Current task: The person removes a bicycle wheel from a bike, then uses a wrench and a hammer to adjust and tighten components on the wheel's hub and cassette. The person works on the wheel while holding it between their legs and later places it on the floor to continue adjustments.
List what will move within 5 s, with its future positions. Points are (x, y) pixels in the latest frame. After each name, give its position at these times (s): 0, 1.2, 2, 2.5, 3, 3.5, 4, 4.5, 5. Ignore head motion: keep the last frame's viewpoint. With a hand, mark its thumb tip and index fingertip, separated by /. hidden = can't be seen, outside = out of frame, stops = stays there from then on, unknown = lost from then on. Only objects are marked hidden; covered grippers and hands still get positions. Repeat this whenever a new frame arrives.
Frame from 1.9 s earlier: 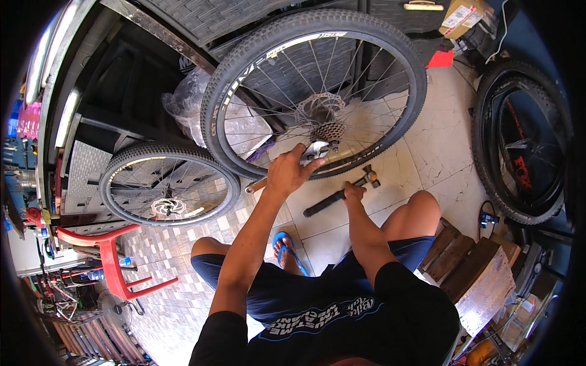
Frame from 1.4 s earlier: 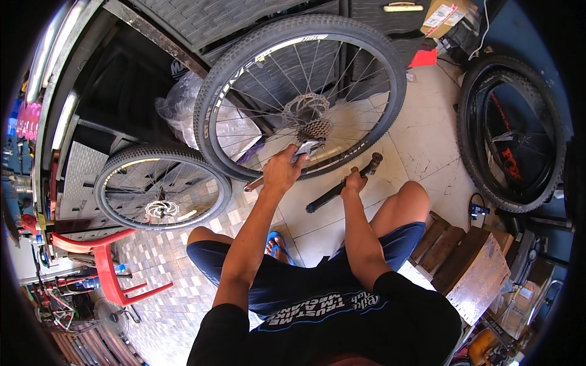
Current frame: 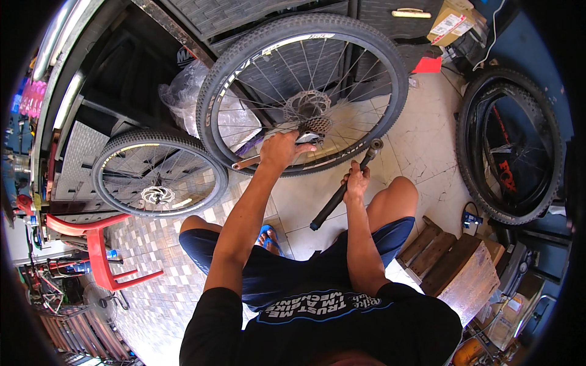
bicycle wheel with cassette: (302, 96) (302, 96) (302, 96) (302, 96) (302, 96) (298, 100) (295, 108) (275, 115) (289, 114)
black-handled hammer: (347, 185) (345, 187) (345, 187) (347, 187) (349, 186) (321, 176) (277, 168) (290, 169) (288, 168)
left hand: (318, 151)/(294, 142) (311, 149)/(297, 141) (313, 148)/(301, 141) (309, 147)/(301, 140) (278, 131)/(265, 123) (230, 91)/(208, 78) (236, 91)/(216, 82) (312, 138)/(317, 111) (217, 105)/(197, 81)
right hand: (354, 161)/(356, 165) (350, 162)/(353, 167) (349, 162)/(351, 166) (349, 162)/(351, 165) (355, 162)/(355, 161) (310, 174)/(313, 166) (272, 176)/(284, 174) (288, 176)/(301, 176) (284, 177)/(294, 173)

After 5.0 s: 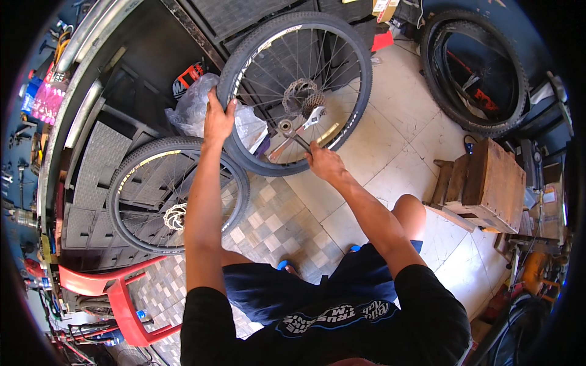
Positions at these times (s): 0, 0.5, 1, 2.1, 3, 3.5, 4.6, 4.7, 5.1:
bicycle wheel with cassette: (295, 94) (300, 97) (302, 92) (376, 116) (369, 173) (350, 195) (300, 161) (301, 154) (298, 187)
adjustable wrench: (297, 134) (297, 134) (297, 134) (378, 145) (393, 156) (372, 168) (353, 157) hidden hidden
black-handled hammer: (307, 146) (310, 150) (338, 173) (379, 188) (418, 159) (400, 163) (379, 159) (393, 166) (386, 171)
left hand: (235, 99)/(212, 84) (301, 97)/(294, 70) (246, 77)/(222, 63) (387, 96)/(379, 52) (331, 208)/(337, 166) (304, 228)/(311, 200) (265, 198)/(278, 164) (289, 197)/(293, 165) (321, 202)/(281, 213)
right hand: (306, 154)/(313, 150) (314, 157)/(320, 153) (325, 169)/(333, 169) (372, 168)/(375, 172) (411, 170)/(413, 164) (397, 174)/(399, 168) (386, 170)/(385, 163) (396, 174)/(394, 169) (381, 181)/(384, 176)

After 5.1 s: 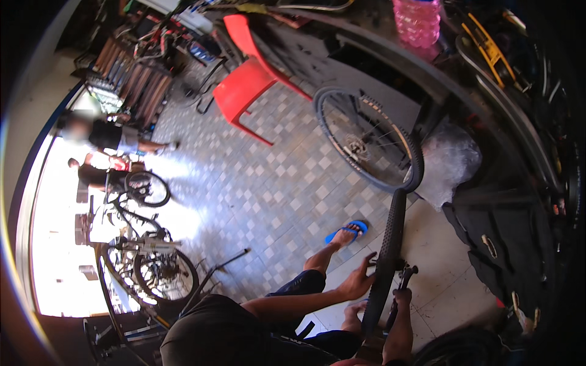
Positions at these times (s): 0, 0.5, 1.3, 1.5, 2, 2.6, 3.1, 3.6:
bicycle wheel with cassette: (386, 264) (379, 268) (380, 261) (382, 264) (341, 308) (313, 337) (316, 334) (320, 338)
adjustable wrench: hidden hidden (408, 294) (425, 293) (421, 298) (380, 297) (360, 338) (327, 299)
black-handled hammer: (399, 295) (413, 281) (409, 288) (428, 288) (425, 308) (386, 307) (373, 345) (351, 298)
left hand: (376, 278)/(373, 252) (380, 292)/(369, 262) (363, 282)/(351, 273) (365, 290)/(354, 283) (323, 317)/(312, 316) (309, 344)/(291, 332) (309, 335)/(297, 333) (316, 347)/(309, 343)
right hand: (393, 291)/(396, 293) (409, 286)/(411, 285) (407, 290)/(412, 290) (422, 293)/(426, 291) (416, 298)/(417, 297) (379, 294)/(377, 295) (352, 342)/(357, 333) (342, 300)/(337, 295)

